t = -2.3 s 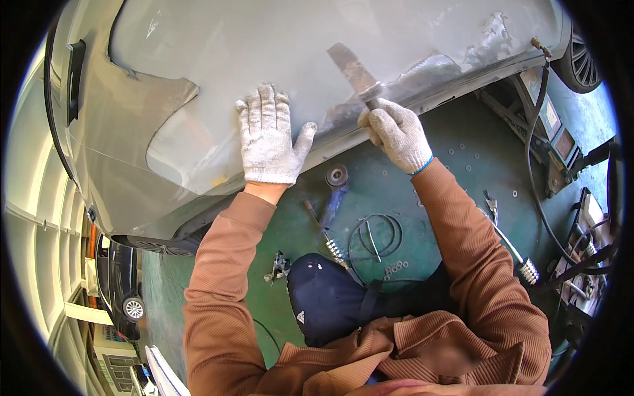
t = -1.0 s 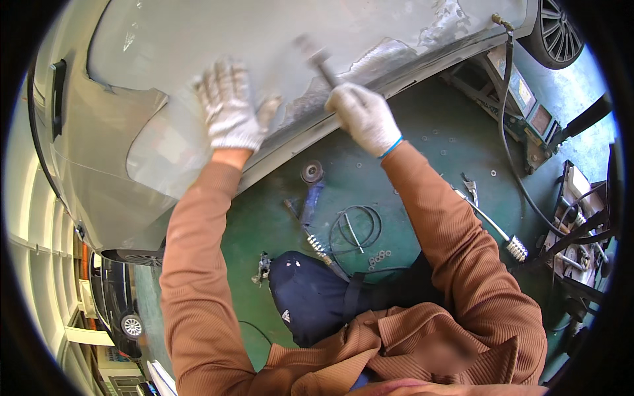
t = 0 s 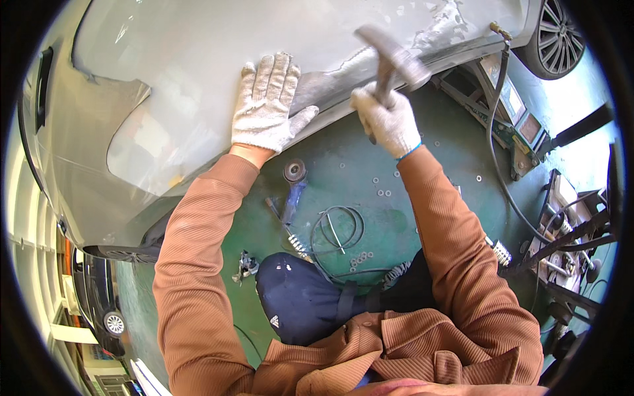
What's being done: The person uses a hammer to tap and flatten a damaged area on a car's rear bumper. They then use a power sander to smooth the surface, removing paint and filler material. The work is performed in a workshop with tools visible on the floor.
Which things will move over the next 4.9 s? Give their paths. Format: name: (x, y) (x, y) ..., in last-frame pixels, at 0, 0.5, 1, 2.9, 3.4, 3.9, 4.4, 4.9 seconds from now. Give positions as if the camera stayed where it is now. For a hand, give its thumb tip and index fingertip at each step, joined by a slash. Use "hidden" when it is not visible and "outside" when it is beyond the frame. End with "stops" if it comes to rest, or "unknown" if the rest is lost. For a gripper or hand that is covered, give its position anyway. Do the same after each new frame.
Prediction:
metal body hammer: (385, 75) (313, 120) (296, 155) (402, 63) (419, 57) (375, 64) (324, 91) (329, 109)
left hand: (312, 113)/(290, 68) (295, 145)/(269, 116) (303, 150)/(263, 129) (348, 106)/(347, 57) (292, 50)/(250, 5) (311, 124)/(285, 83) (291, 128)/(259, 88) (259, 103)/(224, 69)
right hand: (353, 96)/(356, 105) (314, 135)/(323, 132) (297, 148)/(305, 141) (383, 78)/(383, 87) (397, 73)/(391, 84) (351, 86)/(352, 92) (317, 110)/(320, 113) (316, 127)/(323, 132)

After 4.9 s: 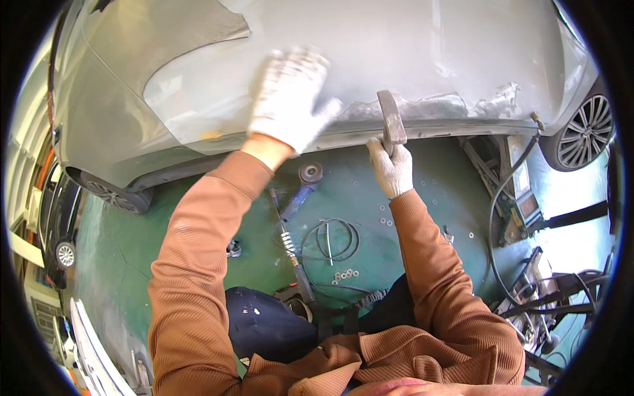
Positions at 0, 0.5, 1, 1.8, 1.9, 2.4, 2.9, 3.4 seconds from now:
metal body hammer: (391, 131) (384, 145) (389, 139) (355, 174) (347, 194) (373, 254) (376, 262) hidden
blue angle grinder with sanding disc: (300, 195) (300, 195) (300, 195) (300, 195) (300, 195) (300, 195) (305, 196) (375, 249)
left hand: (333, 99)/(315, 53) (356, 79)/(288, 54) (339, 91)/(309, 67) (321, 126)/(278, 90) (276, 130)/(230, 105) (259, 218)/(243, 202) (307, 220)/(299, 211) (342, 267)/(347, 264)
right hand: (368, 141)/(370, 147) (358, 159)/(358, 159) (360, 155)/(359, 157) (345, 185)/(348, 184) (344, 200)/(348, 199) (373, 257)/(380, 256) (343, 271)/(350, 272) (403, 243)/(391, 230)

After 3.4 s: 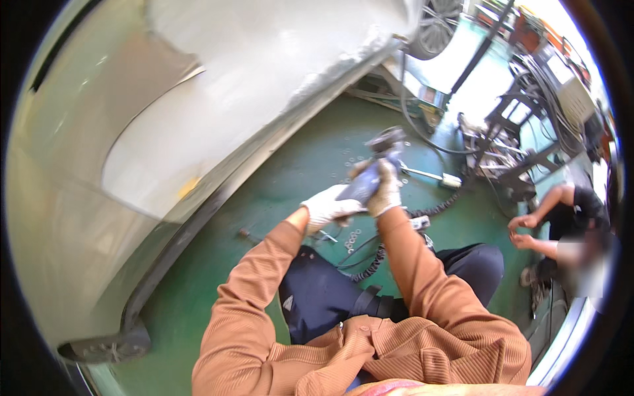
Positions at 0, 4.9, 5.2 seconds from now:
blue angle grinder with sanding disc: (369, 178) (234, 192) (271, 170)
right hand: (381, 162)/(365, 164) (240, 205)/(250, 181) (266, 189)/(280, 167)

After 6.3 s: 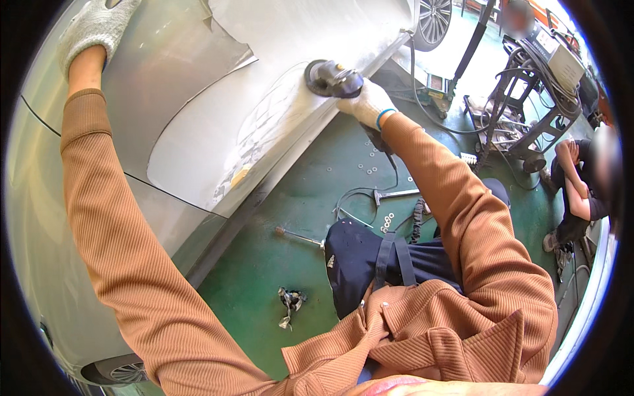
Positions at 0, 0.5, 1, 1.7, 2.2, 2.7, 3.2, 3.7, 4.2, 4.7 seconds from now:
blue angle grinder with sanding disc: (347, 87) (320, 102) (319, 119) (325, 138) (344, 132) (345, 126) (302, 113) (288, 129) (286, 140) (321, 125)
right hand: (338, 105)/(343, 94) (328, 114)/(331, 95) (322, 134)/(326, 114) (329, 153)/(330, 130) (336, 152)/(341, 131) (334, 150)/(340, 133) (295, 143)/(301, 121) (295, 144)/(299, 117) (292, 159)/(296, 130) (307, 154)/(316, 136)

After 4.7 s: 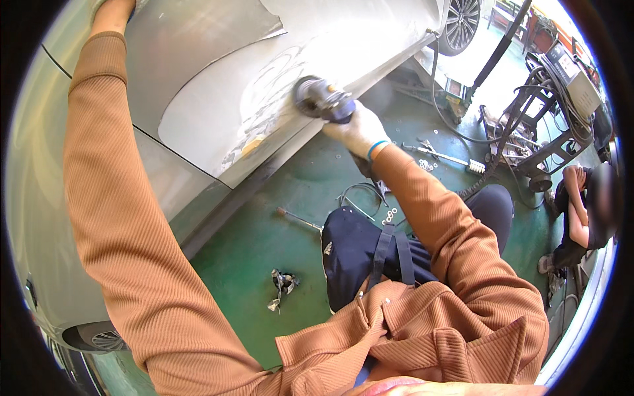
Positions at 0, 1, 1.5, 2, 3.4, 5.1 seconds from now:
blue angle grinder with sanding disc: (338, 108) (326, 123) (297, 145) (299, 152) (382, 89) (426, 92)
right hand: (321, 134)/(331, 119) (316, 142)/(317, 127) (300, 162)/(309, 140) (300, 165)/(308, 147) (377, 99)/(380, 92) (421, 88)/(421, 89)

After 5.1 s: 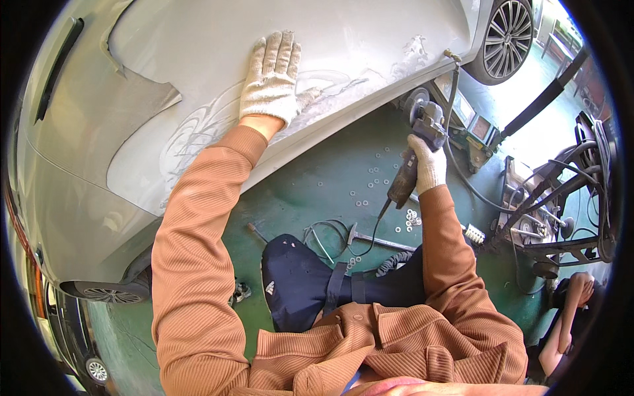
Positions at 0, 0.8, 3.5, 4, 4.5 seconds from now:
blue angle grinder with sanding disc: (421, 144) (391, 138) (337, 127) (336, 138) (302, 145)
left hand: (313, 87)/(294, 42) (150, 39)/(98, 21) unknown
right hand: (413, 138)/(416, 137) (370, 152)/(383, 135) (327, 154)/(338, 134) (322, 163)/(345, 141) (289, 172)/(310, 147)

